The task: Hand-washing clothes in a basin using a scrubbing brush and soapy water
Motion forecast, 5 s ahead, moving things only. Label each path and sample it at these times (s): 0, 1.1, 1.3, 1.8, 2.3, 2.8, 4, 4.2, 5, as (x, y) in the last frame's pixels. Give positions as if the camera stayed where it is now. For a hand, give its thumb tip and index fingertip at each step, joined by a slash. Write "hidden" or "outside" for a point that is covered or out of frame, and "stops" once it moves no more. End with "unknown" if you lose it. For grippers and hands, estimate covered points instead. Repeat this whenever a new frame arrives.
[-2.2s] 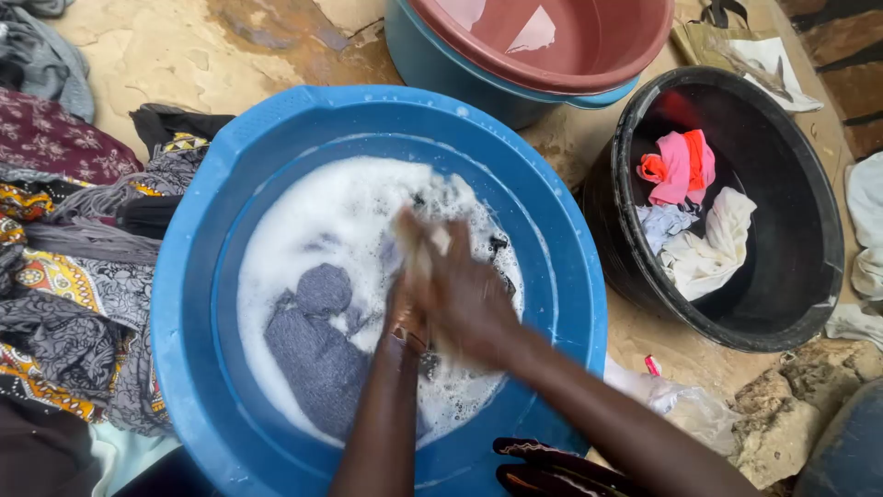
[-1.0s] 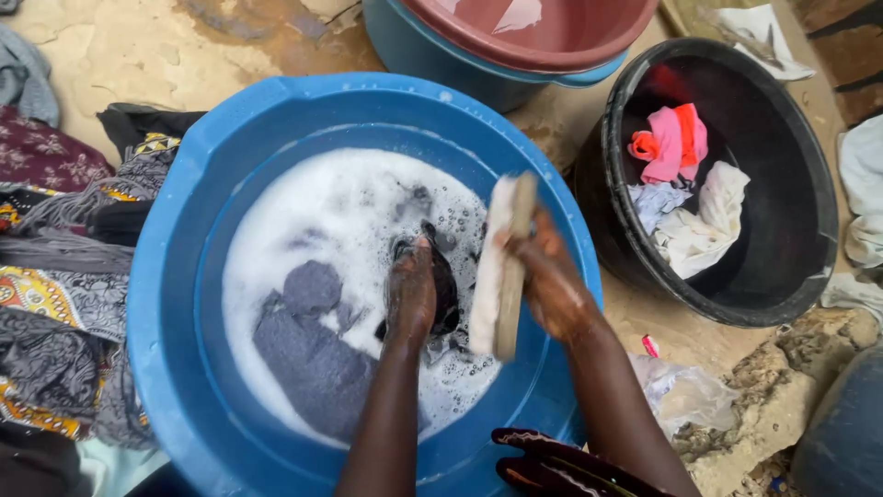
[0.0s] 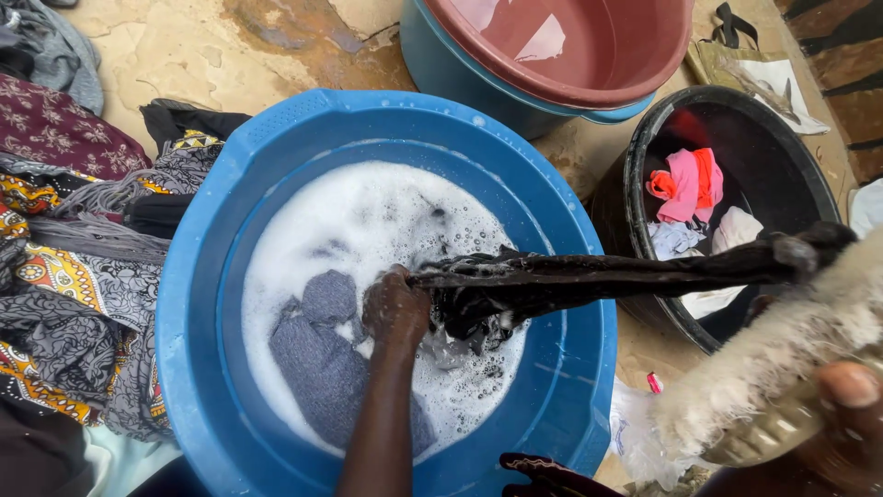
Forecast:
beige scrubbing brush: (780, 373) (726, 297) (634, 304) (537, 300) (643, 250) (511, 215) (490, 357) (460, 408) (467, 285)
wet black garment: (531, 287) (485, 279) (469, 279) (473, 271) (489, 274) (452, 255) (447, 247) (460, 264) (416, 236)
left hand: (417, 276)/(414, 290) (373, 229)/(384, 263) (399, 223)/(423, 249) (473, 242)/(503, 242) (454, 283)/(455, 288) (461, 293)/(434, 277) (433, 282)/(419, 276) (414, 257)/(419, 256) (407, 260)/(452, 274)
right hand: (786, 351)/(834, 243) (720, 289)/(793, 219) (609, 294)/(655, 216) (498, 319)/(518, 236) (582, 264)/(676, 203) (487, 215)/(525, 110) (449, 335)/(477, 263) (433, 397)/(435, 296) (436, 243)/(441, 198)

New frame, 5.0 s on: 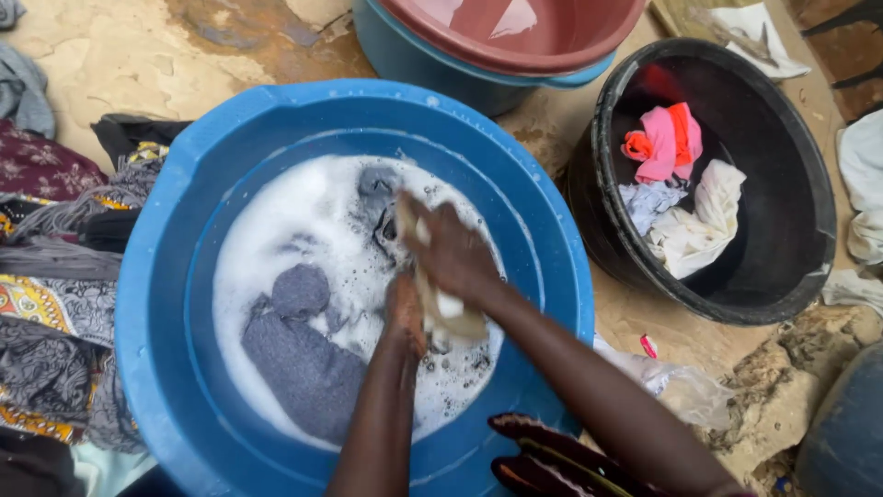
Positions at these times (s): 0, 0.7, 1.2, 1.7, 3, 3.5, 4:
beige scrubbing brush: (439, 273) (480, 324) (482, 358) (487, 359) (467, 238) (455, 234) (440, 281)
wet black garment: (389, 232) (428, 271) (419, 275) (413, 283) (454, 327) (453, 331) (427, 348)
left hand: (382, 257)/(431, 265) (424, 276)/(432, 274) (366, 242)/(388, 261) (354, 243)/(336, 237) (432, 263)/(447, 262) (438, 270)/(440, 259) (403, 239)/(417, 248)
right hand: (400, 235)/(402, 191) (464, 297)/(483, 256) (451, 336)/(451, 280) (461, 336)/(459, 282) (440, 194)/(449, 152) (430, 184)/(434, 141) (408, 235)/(401, 198)

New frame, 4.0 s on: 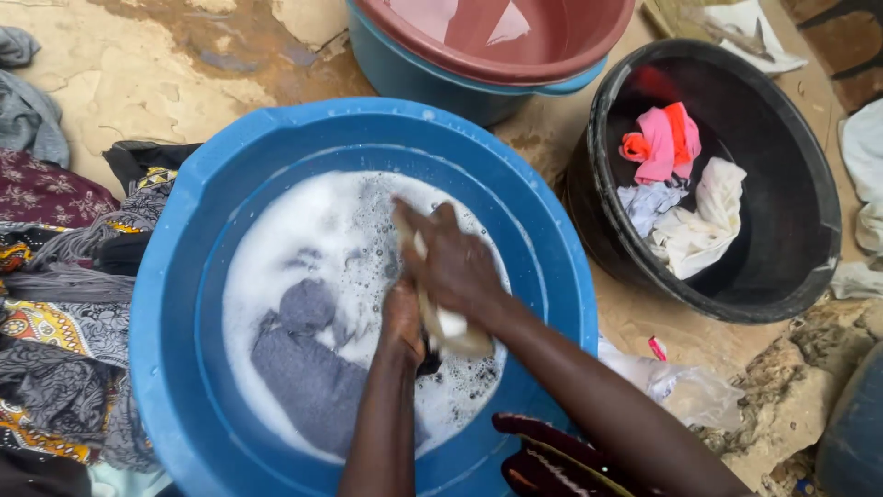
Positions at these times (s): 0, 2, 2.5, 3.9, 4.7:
beige scrubbing brush: (436, 290) (447, 241) (440, 267) (408, 289) (423, 374)
wet black garment: (428, 356) (450, 310) (448, 336) (414, 339) (424, 283)
left hand: (401, 250)/(416, 258) (416, 271)/(425, 263) (416, 261)/(429, 259) (383, 258)/(397, 248) (387, 272)/(380, 249)
right hand: (403, 246)/(397, 210) (416, 204)/(418, 148) (408, 239)/(406, 183) (380, 272)/(397, 219) (393, 358)/(372, 305)

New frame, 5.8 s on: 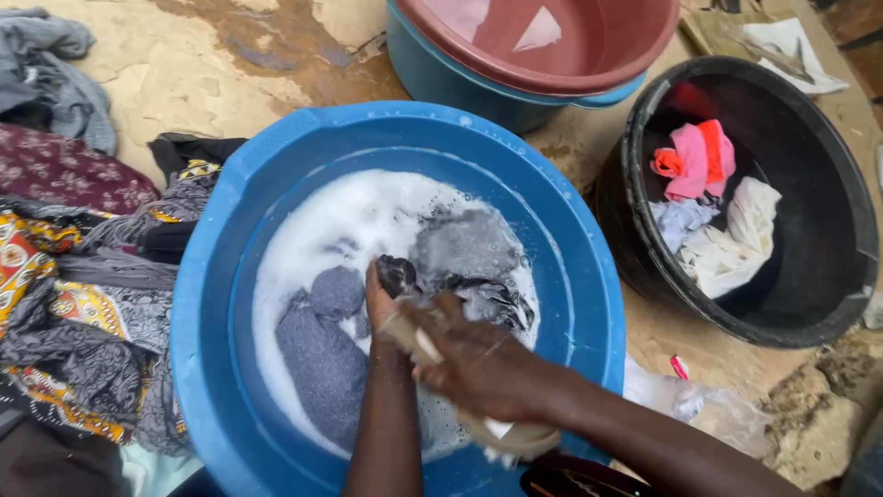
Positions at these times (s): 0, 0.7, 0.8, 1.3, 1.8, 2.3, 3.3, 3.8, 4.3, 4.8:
beige scrubbing brush: (462, 387) (436, 335) (435, 300) (405, 357) (451, 273) (437, 379) (461, 259) (478, 296) (424, 352) (431, 396)
wet black garment: (448, 290) (489, 300) (479, 383) (468, 302) (419, 289) (396, 277) (451, 320) (436, 301) (432, 253) (441, 295)
left hand: (381, 264)/(392, 262) (398, 243)/(439, 272) (406, 261)/(453, 264) (381, 295)/(398, 258) (367, 244)/(382, 255) (372, 259)/(386, 261) (432, 268)/(443, 268) (402, 261)/(401, 261) (393, 273)/(402, 273) (383, 269)/(392, 266)
right hand: (416, 354)/(409, 287) (394, 325)/(389, 277) (405, 264)/(400, 207) (377, 330)/(367, 267) (427, 253)/(446, 207) (410, 328)/(409, 275) (433, 227)/(436, 183) (453, 284)/(465, 233) (404, 323)/(400, 265) (397, 362)/(383, 301)

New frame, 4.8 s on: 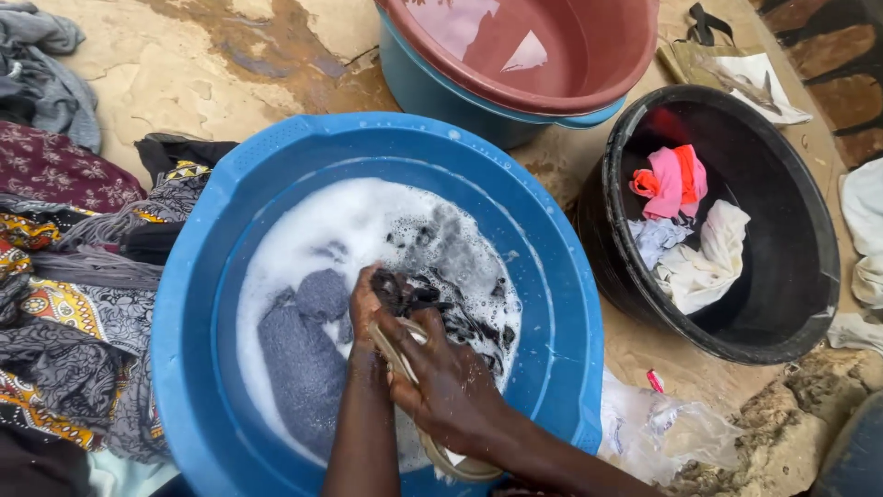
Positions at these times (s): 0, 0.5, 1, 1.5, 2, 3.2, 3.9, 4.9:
beige scrubbing brush: (428, 398) (504, 267) (437, 242) (456, 239) stops
wet black garment: (430, 301) (450, 317) (459, 329) (461, 303) (423, 300) (441, 291) (431, 294) (465, 279)
left hand: (373, 274)/(382, 271) (424, 255)/(440, 296) (437, 254)/(448, 277) (453, 317)/(450, 270) (428, 265)/(435, 253) (419, 298)/(405, 282) (444, 285)/(450, 288) (461, 250)/(480, 264)
right hand: (388, 366)/(375, 305) (478, 235)/(496, 186) (434, 305)/(437, 283) (457, 276)/(456, 241) (448, 349)/(440, 296) (506, 252)/(493, 251) (497, 256)/(494, 260) (548, 250)/(511, 255)

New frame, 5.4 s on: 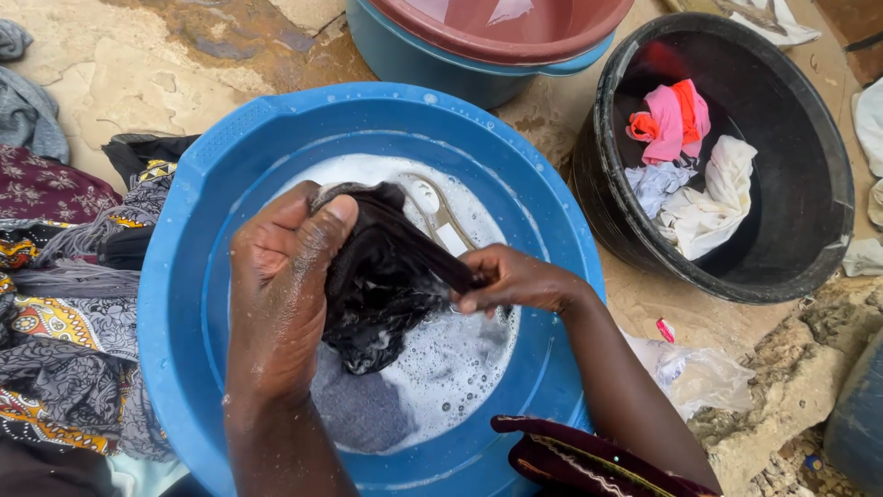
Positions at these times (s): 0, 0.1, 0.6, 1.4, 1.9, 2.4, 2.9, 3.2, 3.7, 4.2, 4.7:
wet black garment: (384, 276) (383, 281) (407, 270) (431, 254) (405, 277) (461, 262) (443, 280) (399, 295) (387, 302) (382, 288) (394, 295)
left hand: (350, 217)/(362, 232) (350, 224)/(352, 244) (381, 308)/(369, 317) (499, 273)/(458, 227) (476, 247)/(468, 231) (465, 213)/(475, 219) (453, 218)/(458, 234) (402, 208)/(406, 241) (377, 236)/(369, 272) (312, 226)/(277, 253) (285, 249)/(251, 214)
right hand: (465, 309)/(460, 297) (456, 322)/(454, 309) (503, 231)/(503, 196) (517, 227)/(495, 192) (511, 222)/(501, 211) (476, 243)/(472, 230) (459, 235)/(476, 222) (419, 266)/(431, 249) (419, 279)/(418, 271) (448, 278)/(447, 275) (476, 287)/(472, 268)

